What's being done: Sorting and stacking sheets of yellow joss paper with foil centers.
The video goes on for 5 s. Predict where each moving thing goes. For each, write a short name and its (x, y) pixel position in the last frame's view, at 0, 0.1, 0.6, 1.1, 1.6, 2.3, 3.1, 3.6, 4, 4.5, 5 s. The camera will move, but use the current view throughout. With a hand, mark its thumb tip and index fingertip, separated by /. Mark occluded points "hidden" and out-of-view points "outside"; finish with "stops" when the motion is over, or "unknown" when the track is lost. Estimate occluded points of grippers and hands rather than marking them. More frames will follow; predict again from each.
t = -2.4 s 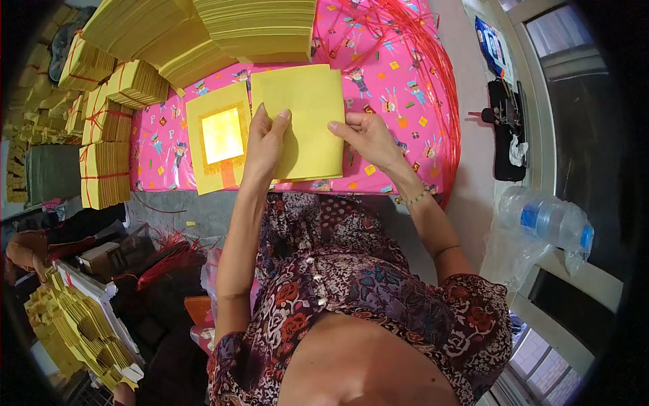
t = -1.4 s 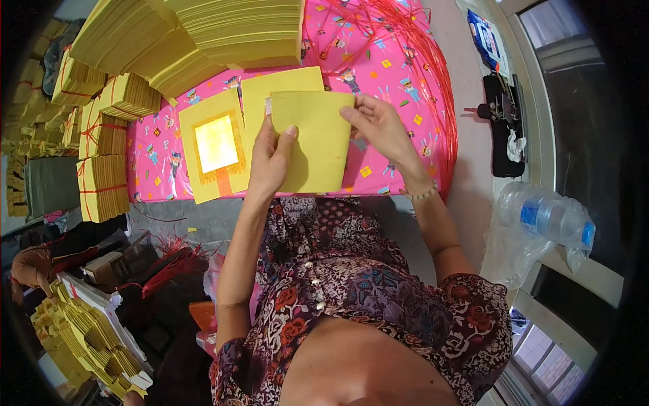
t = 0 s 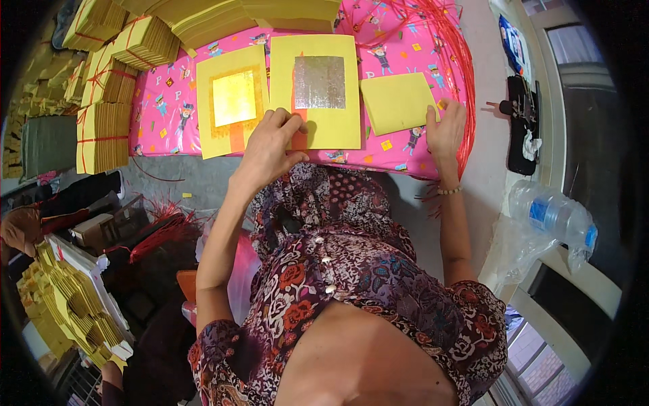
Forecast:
bunch of yellow joss paper sheets: hidden hidden (314, 91) (314, 91) (313, 89) (313, 87) (317, 84) (317, 83) (318, 76) (326, 63) (333, 79)
left hand: (300, 156)/(300, 130) (299, 154)/(300, 128) (298, 152)/(300, 129) (296, 150)/(297, 131) (297, 144)/(294, 136) (298, 136)/(294, 134) (303, 135)/(298, 133) (318, 145)/(311, 129) (327, 129)/(326, 118) (275, 116)/(278, 104) (305, 124)/(305, 105)
right hand: (433, 107)/(446, 100) (425, 102)/(438, 92) (341, 150)/(343, 122) (340, 149)/(343, 127) (343, 137)/(345, 133) (344, 133)/(346, 130) (345, 129)/(350, 129) (348, 123)/(352, 124) (352, 118)/(348, 102) (324, 111)/(361, 39) (328, 134)/(334, 73)

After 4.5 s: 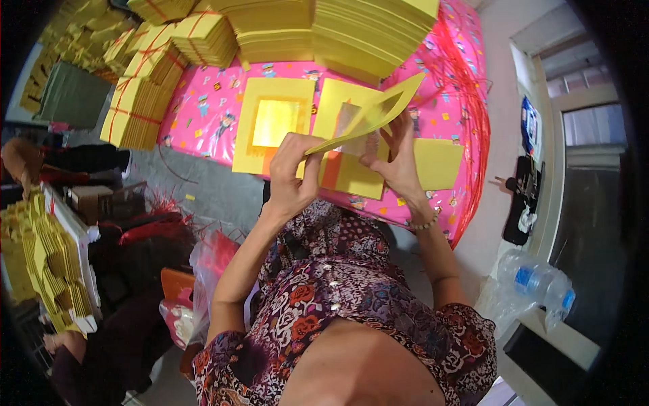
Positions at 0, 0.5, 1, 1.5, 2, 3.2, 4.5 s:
bunch of yellow joss paper sheets: (369, 117) (371, 133) (360, 160) (366, 164) (370, 156) (365, 134) (375, 155)
left hand: (316, 153)/(323, 144) (339, 167)/(343, 150) (348, 170)/(344, 140) (351, 165)/(346, 149) (351, 160)/(348, 148) (361, 128)/(362, 122) (364, 145)/(363, 124)
right hand: (358, 159)/(402, 102) (356, 180)/(372, 127) (355, 181)/(364, 148) (358, 179)/(366, 157) (363, 170)/(369, 149) (377, 129)/(373, 118) (415, 127)/(404, 123)

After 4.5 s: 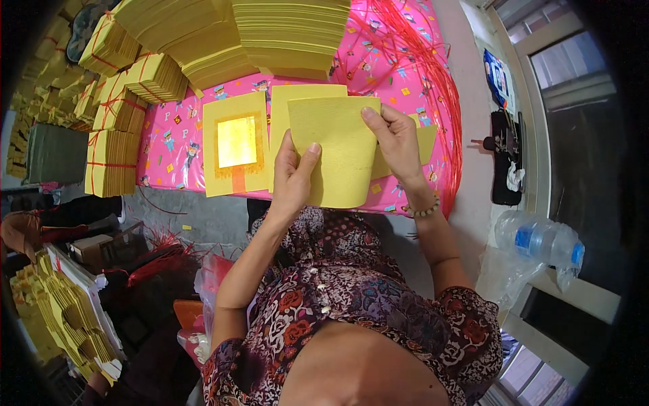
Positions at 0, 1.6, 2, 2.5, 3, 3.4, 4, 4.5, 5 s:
bunch of yellow joss paper sheets: (335, 150) (394, 163) (429, 193) (405, 153) (401, 148) (398, 145) (387, 145) stops
left hand: (318, 144)/(314, 123) (344, 129)/(346, 110) (392, 148)/(397, 142) (359, 117)/(360, 119) (370, 172)/(379, 153) (368, 177)/(377, 162) (344, 175)/(351, 158) (295, 197)/(297, 174) (289, 189)/(286, 179)
right hand: (366, 112)/(354, 111) (378, 172)/(373, 167) (439, 175)/(437, 164) (424, 152)/(423, 146) (416, 147)/(417, 145) (412, 147)/(421, 143) (399, 148)/(407, 136) (339, 192)/(343, 179) (341, 180)/(345, 179)

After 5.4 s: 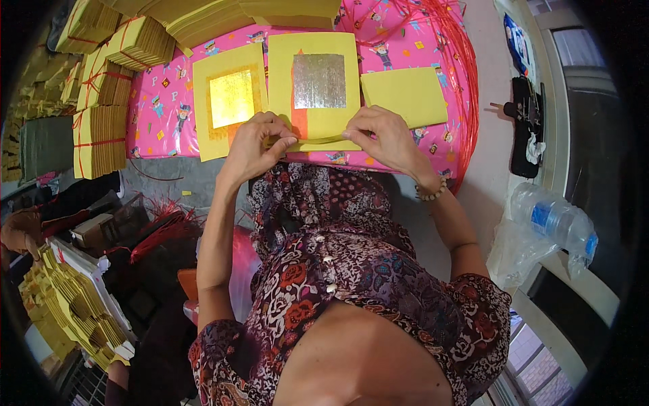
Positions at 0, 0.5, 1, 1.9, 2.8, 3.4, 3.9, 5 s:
bunch of yellow joss paper sheets: (314, 88) (315, 88) (327, 69) (330, 87) (338, 91) (332, 91) (331, 93) (331, 81)
left hand: (291, 141)/(289, 136) (300, 143)/(297, 130) (287, 113)/(291, 97) (311, 105)/(306, 83) (321, 103)/(313, 80) (318, 85)/(315, 68) (320, 84)/(319, 74) (314, 83)/(308, 65)
right hand: (349, 136)/(354, 134) (349, 132)/(356, 131) (337, 111)/(363, 56) (331, 112)/(336, 83) (342, 103)/(339, 89) (343, 81)/(334, 76) (342, 80)/(334, 77) (343, 83)/(343, 68)

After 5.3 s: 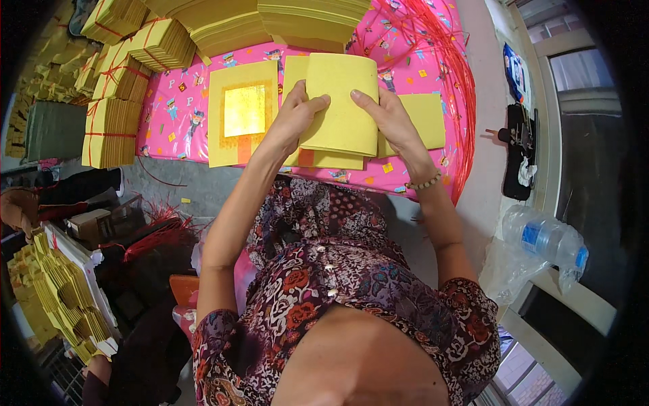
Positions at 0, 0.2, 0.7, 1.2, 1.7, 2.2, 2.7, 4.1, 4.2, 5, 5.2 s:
bunch of yellow joss paper sheets: (341, 105) (342, 104) (349, 102) (366, 123) (371, 130) (379, 116) (392, 114) (420, 126) (420, 126) (407, 121) (407, 121)
stack of yellow joss paper with silver foil: (295, 73) (295, 73) (295, 73) (295, 73) (295, 73) (295, 73) (295, 73) (295, 73) (295, 73) (325, 109) (323, 109)
left hand: (330, 97)/(325, 86) (331, 96)/(326, 86) (334, 101)/(329, 78) (340, 121)/(331, 89) (337, 119)/(331, 91) (342, 107)/(337, 82) (346, 102)/(344, 79) (382, 116)/(383, 96) (381, 116)/(384, 96) (325, 170)/(330, 132) (319, 169)/(324, 133)
right hand: (354, 93)/(347, 88) (355, 94)/(347, 88) (363, 101)/(362, 80) (385, 95)/(372, 94) (375, 123)/(366, 129) (373, 141)/(367, 147) (373, 151)/(365, 155) (427, 134)/(439, 132) (427, 134)/(441, 132) (377, 80)/(380, 64) (353, 65)/(356, 50)

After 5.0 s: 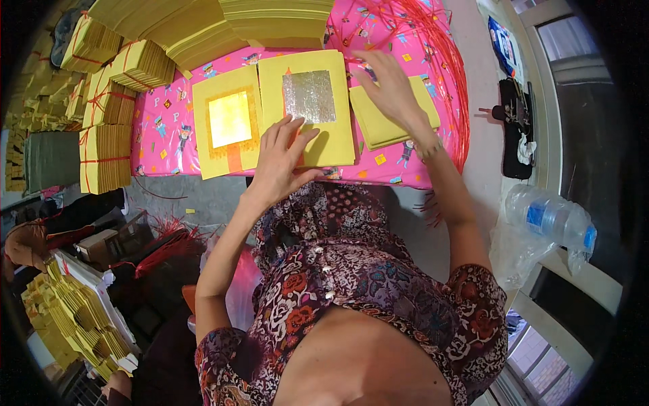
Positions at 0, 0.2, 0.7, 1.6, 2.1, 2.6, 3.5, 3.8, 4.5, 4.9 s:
bunch of yellow joss paper sheets: hidden hidden hidden (306, 109) (306, 106) (307, 105) (302, 112) (296, 118) (315, 115) (318, 122)
stack of yellow joss paper with silver foil: (307, 108) (307, 107) (308, 109) hidden hidden hidden (315, 144) stops
left hand: (316, 169)/(316, 131) (310, 169)/(310, 132) (310, 168)/(308, 138) (289, 162)/(288, 155) (289, 157)/(284, 153) (290, 159)/(283, 156) (254, 146)/(250, 135) (250, 147)/(247, 137) (299, 131)/(291, 102) (310, 130)/(294, 100)
right hand: (358, 71)/(359, 54) (333, 58)/(334, 42) (339, 62)/(338, 47) (327, 158)/(333, 149) (326, 151)/(334, 148) (325, 151)/(336, 147) (337, 89)/(361, 38) (327, 97)/(335, 46) (320, 55)/(278, 66) (311, 68)/(272, 81)

